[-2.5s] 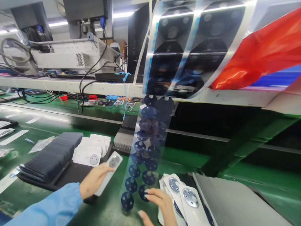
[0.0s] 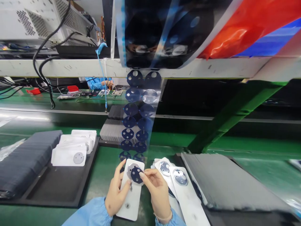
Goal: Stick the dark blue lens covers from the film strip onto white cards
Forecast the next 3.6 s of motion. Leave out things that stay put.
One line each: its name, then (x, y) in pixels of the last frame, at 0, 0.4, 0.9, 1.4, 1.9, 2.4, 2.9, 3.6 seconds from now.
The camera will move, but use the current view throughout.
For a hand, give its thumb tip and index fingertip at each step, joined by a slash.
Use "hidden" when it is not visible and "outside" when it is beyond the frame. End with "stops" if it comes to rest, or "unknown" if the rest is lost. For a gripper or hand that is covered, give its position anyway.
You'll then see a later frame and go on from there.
white card: (130, 190) (132, 191) (132, 192) (133, 192) (133, 193) (132, 193) (138, 193) (170, 180)
dark blue lens cover: (137, 175) (135, 176) (135, 175) (136, 176) (135, 176) (133, 176) (134, 175) (167, 170)
left hand: (130, 177)/(124, 160) (131, 181)/(127, 164) (131, 181)/(126, 165) (131, 184)/(127, 166) (130, 181)/(123, 168) (132, 180)/(124, 166) (128, 183)/(133, 176) (82, 160)/(76, 148)
right hand: (141, 174)/(145, 176) (140, 174)/(144, 176) (139, 174)/(144, 176) (140, 174)/(143, 177) (135, 177)/(145, 168) (140, 172)/(141, 167) (130, 185)/(142, 158) (162, 169)/(168, 159)

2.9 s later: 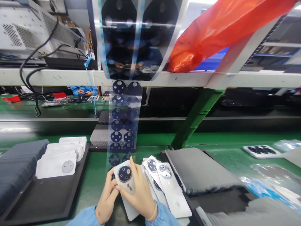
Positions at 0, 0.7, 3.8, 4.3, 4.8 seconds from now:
white card: (128, 190) (156, 177) hidden hidden (154, 176)
dark blue lens cover: (125, 174) (154, 167) hidden hidden (154, 165)
white card: (56, 166) (54, 168) (101, 177) (109, 184) (118, 191)
left hand: (119, 182)/(124, 176) (72, 168)/(66, 157) (104, 169)/(106, 166) unknown
right hand: (121, 184)/(131, 157) (150, 167)/(155, 157) unknown

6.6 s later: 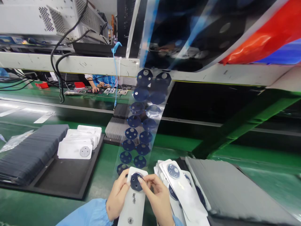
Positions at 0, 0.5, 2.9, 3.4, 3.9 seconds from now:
white card: (133, 197) (133, 198) (129, 191) stops
dark blue lens cover: (137, 181) (137, 182) (127, 170) (129, 171) (130, 172)
left hand: (132, 179)/(136, 171) (133, 180)/(136, 172) (134, 173)/(126, 163) unknown

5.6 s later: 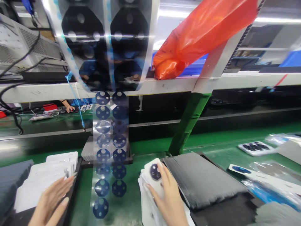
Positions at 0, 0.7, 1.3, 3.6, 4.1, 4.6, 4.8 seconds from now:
white card: (161, 190) (158, 193) (155, 195) stops
dark blue lens cover: (156, 171) (156, 175) (156, 178) stops
white card: (39, 190) (39, 193) outside outside (105, 225) (106, 222) (106, 221)
dark blue lens cover: (100, 208) (100, 208) (102, 211) hidden hidden hidden (123, 199)
left hand: (64, 196)/(63, 178) (50, 191)/(44, 188) (90, 196)/(98, 205) (103, 217)/(110, 212) (104, 221)/(113, 207) (107, 221)/(112, 204) (108, 208)/(111, 200)
right hand: (151, 183)/(159, 165) (143, 189)/(146, 170) (106, 212)/(101, 196) unknown

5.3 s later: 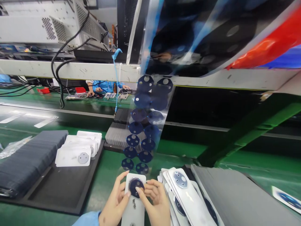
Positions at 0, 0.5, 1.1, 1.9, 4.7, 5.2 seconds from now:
white card: (134, 202) (134, 207) (133, 209) (133, 210) hidden (198, 202)
dark blue lens cover: (136, 187) (137, 189) (137, 188) (136, 188) hidden (186, 185)
white card: (73, 157) (73, 157) (73, 157) (73, 157) (73, 157) (67, 168)
left hand: (131, 188)/(129, 171) (131, 191)/(130, 173) (131, 191)/(130, 174) (133, 192)/(129, 175) (68, 182)/(78, 160) (72, 173)/(78, 162)

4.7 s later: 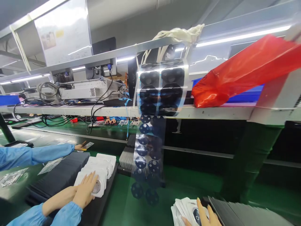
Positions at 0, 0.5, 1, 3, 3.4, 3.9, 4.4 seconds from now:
white card: (89, 185) (88, 185) (122, 195) (152, 215) (152, 224) outside outside
dark blue lens cover: (137, 190) (137, 190) (137, 190) (161, 204) (153, 219) (154, 221) (155, 222)
left hand: (89, 196)/(98, 178) (93, 187)/(98, 179) (122, 181)/(127, 182) (149, 203)/(144, 207) (146, 203)/(147, 197) (147, 205)/(148, 198) (147, 206)/(148, 198)

